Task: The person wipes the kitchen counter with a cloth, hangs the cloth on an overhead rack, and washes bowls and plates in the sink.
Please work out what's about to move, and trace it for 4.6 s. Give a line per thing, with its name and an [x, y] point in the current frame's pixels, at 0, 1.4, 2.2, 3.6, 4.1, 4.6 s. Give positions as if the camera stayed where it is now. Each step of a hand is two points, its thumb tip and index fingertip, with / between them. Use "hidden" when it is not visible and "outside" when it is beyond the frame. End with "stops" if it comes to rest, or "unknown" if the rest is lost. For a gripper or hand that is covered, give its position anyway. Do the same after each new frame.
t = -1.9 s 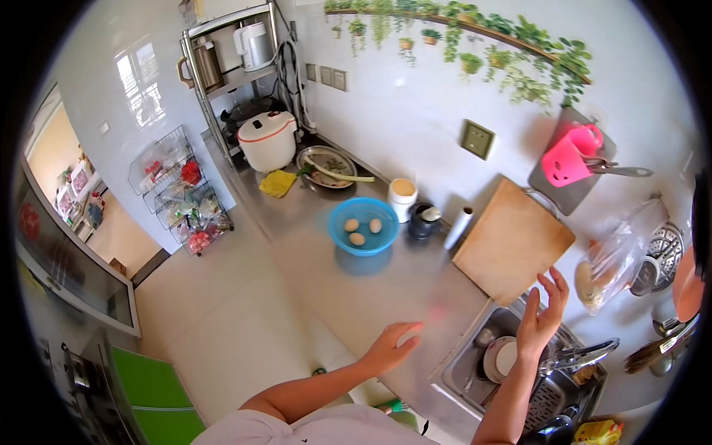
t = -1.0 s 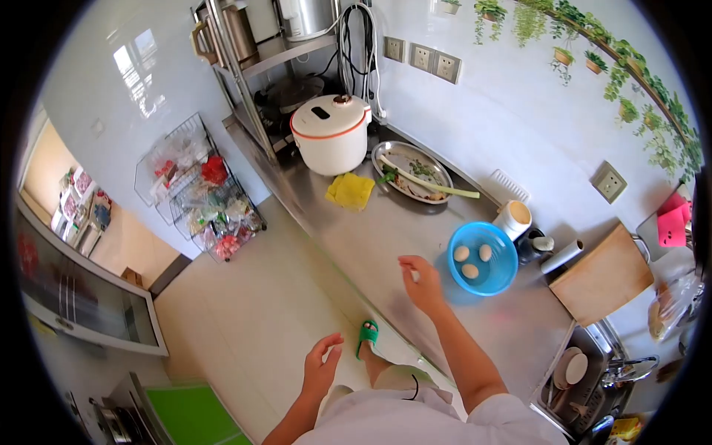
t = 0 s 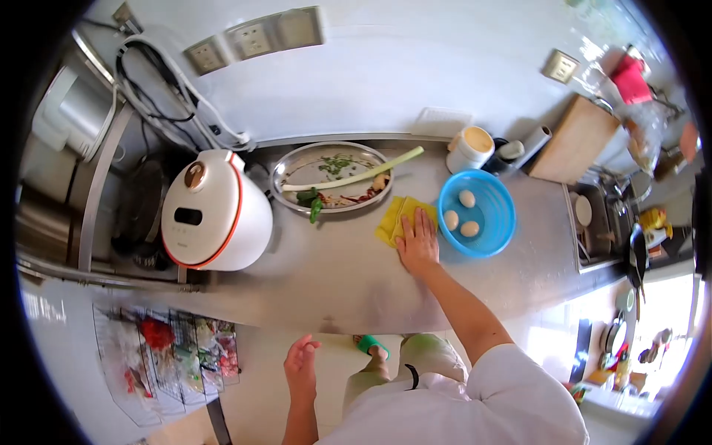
yellow cloth: [405, 221] [518, 255] [521, 275] [424, 231] [501, 207] [498, 265]
blue plastic basket with eggs: [476, 214] [479, 219] [452, 231] [358, 266] stops
left hand: [312, 345]/[310, 334] [464, 251]/[452, 248] [436, 264]/[431, 260] [346, 306]/[342, 299] [406, 308]/[407, 307] [463, 290]/[458, 266]
right hand: [400, 236]/[407, 213] [526, 268]/[520, 256] [532, 288]/[528, 281] [425, 250]/[416, 240] [504, 213]/[499, 202] [505, 279]/[505, 270]

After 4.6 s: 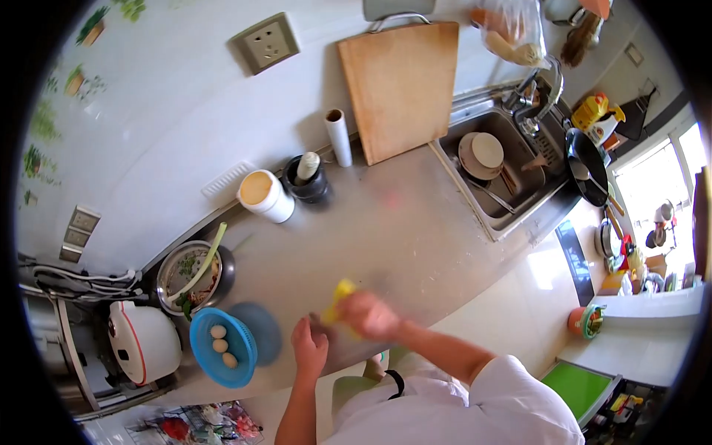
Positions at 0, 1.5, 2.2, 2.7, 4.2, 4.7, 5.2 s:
yellow cloth: [340, 303] [429, 181] [466, 246] [351, 310] [343, 341] [466, 270] [409, 286]
left hand: [323, 333]/[305, 314] [334, 341]/[316, 319] [334, 339]/[317, 319] [324, 361]/[307, 341] [324, 366]/[308, 344] [328, 361]/[309, 342] [394, 346]/[370, 330]
right hand: [353, 316]/[343, 310] [429, 185]/[426, 172] [468, 253]/[465, 241] [359, 324]/[352, 322] [350, 358]/[342, 354] [470, 285]/[465, 279] [421, 301]/[408, 297]

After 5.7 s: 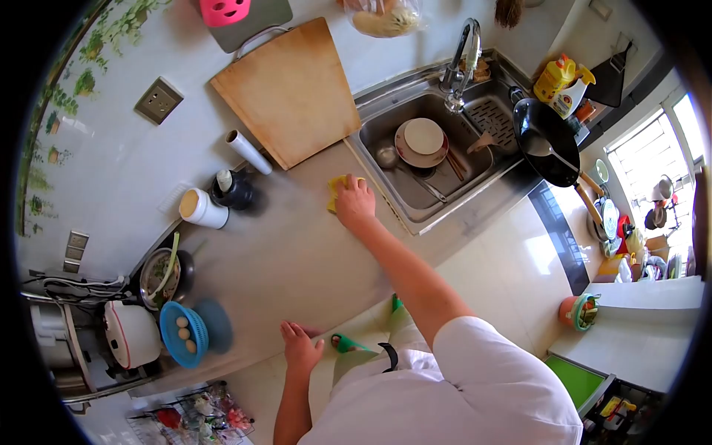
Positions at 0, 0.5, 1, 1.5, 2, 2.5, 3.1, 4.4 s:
yellow cloth: [339, 192] [398, 236] [483, 196] [394, 247] [368, 257] [365, 250] [367, 267] [337, 275]
left hand: [321, 339]/[292, 321] [309, 332]/[290, 321] [311, 324]/[294, 323] [311, 327]/[294, 325] [308, 330]/[292, 325] [309, 332]/[291, 322] [308, 330]/[292, 324] [343, 328]/[353, 327]
right hand: [342, 198]/[342, 182] [407, 240]/[408, 225] [479, 203]/[483, 187] [399, 258]/[401, 238] [375, 266]/[376, 244] [370, 267]/[356, 255] [363, 282]/[361, 265] [347, 286]/[335, 284]

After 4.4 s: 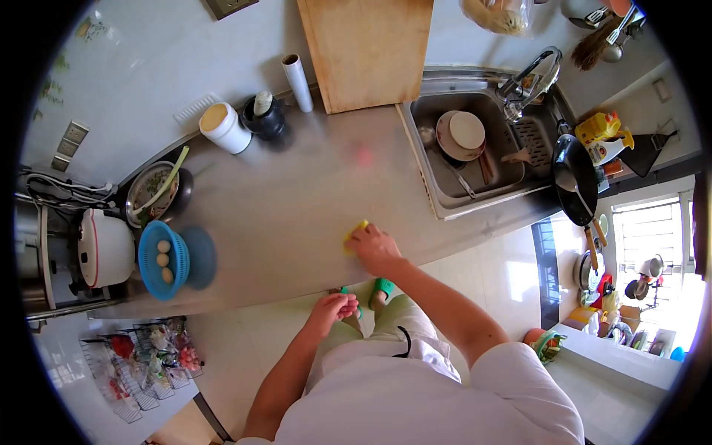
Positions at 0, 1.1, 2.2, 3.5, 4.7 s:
yellow cloth: [356, 236] [372, 205] [314, 302] [416, 211] [305, 284]
left hand: [344, 293]/[353, 295] [345, 283]/[359, 281] [313, 289]/[322, 287] [331, 289]/[337, 289] [296, 289]/[301, 289]
right hand: [363, 251]/[350, 245] [382, 206]/[375, 194] [325, 312]/[316, 299] [418, 223]/[409, 208] [309, 303]/[297, 290]

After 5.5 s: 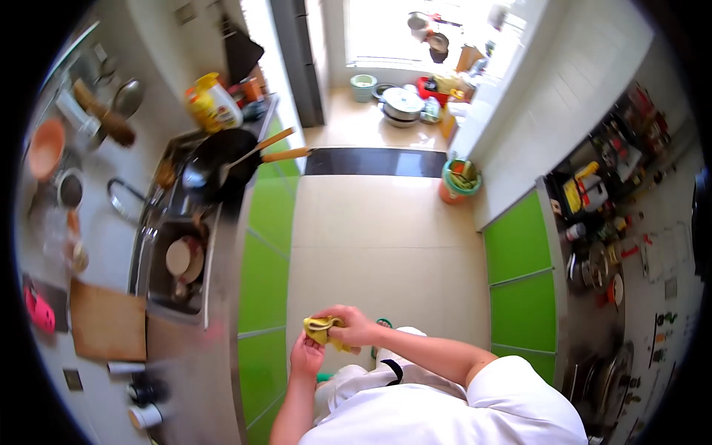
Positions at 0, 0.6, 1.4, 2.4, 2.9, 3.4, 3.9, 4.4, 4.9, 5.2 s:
yellow cloth: [324, 330] [460, 231] [486, 137] [487, 131] [488, 135] [494, 135] [428, 164] [349, 222] [292, 235] [284, 240]
left hand: [300, 328]/[307, 327] [418, 212]/[423, 213] [467, 136]/[476, 144] [472, 141]/[479, 143] [475, 135]/[481, 141] [486, 112]/[491, 120] [400, 177]/[404, 176] [327, 229]/[328, 220] [272, 235]/[277, 232] [266, 242]/[270, 239]
right hand: [333, 328]/[316, 317] [465, 227]/[463, 217] [489, 139]/[488, 132] [489, 131]/[487, 127] [490, 136]/[488, 131] [496, 133]/[495, 129] [426, 157]/[417, 153] [343, 194]/[332, 194] [289, 159]/[289, 150] [288, 164]/[293, 163]

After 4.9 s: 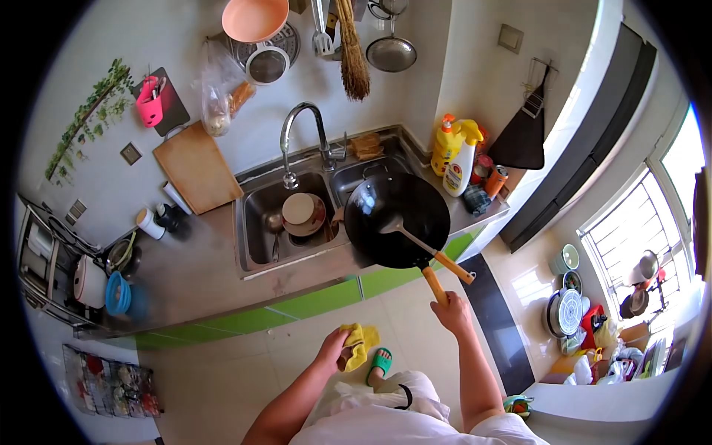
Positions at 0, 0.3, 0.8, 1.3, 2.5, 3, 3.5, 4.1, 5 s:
yellow cloth: [357, 345] [350, 335] [303, 335] [249, 339] [218, 353] [237, 291] [292, 221] [301, 205] [293, 208]
black wok with spatula: [396, 219] [396, 219] [348, 233] [226, 255] [154, 268] stops
chrome faucet: [305, 126] [305, 126] [305, 126] [305, 126] [305, 126] [305, 126] [305, 126] [315, 141] [333, 153]
left hand: [348, 327]/[355, 326] [341, 319]/[347, 318] [295, 317]/[303, 318] [241, 323]/[249, 325] [206, 328]/[213, 330] [223, 274]/[236, 274] [279, 214]/[286, 213] [296, 205]/[293, 196] [279, 202]/[290, 203]
right hand: [436, 299]/[448, 287] [430, 301]/[435, 302] [379, 330]/[386, 331] [260, 332]/[269, 332] [165, 320]/[172, 313] [249, 256]/[250, 255] [343, 158]/[351, 154] [346, 138]/[348, 149] [297, 194]/[298, 196]

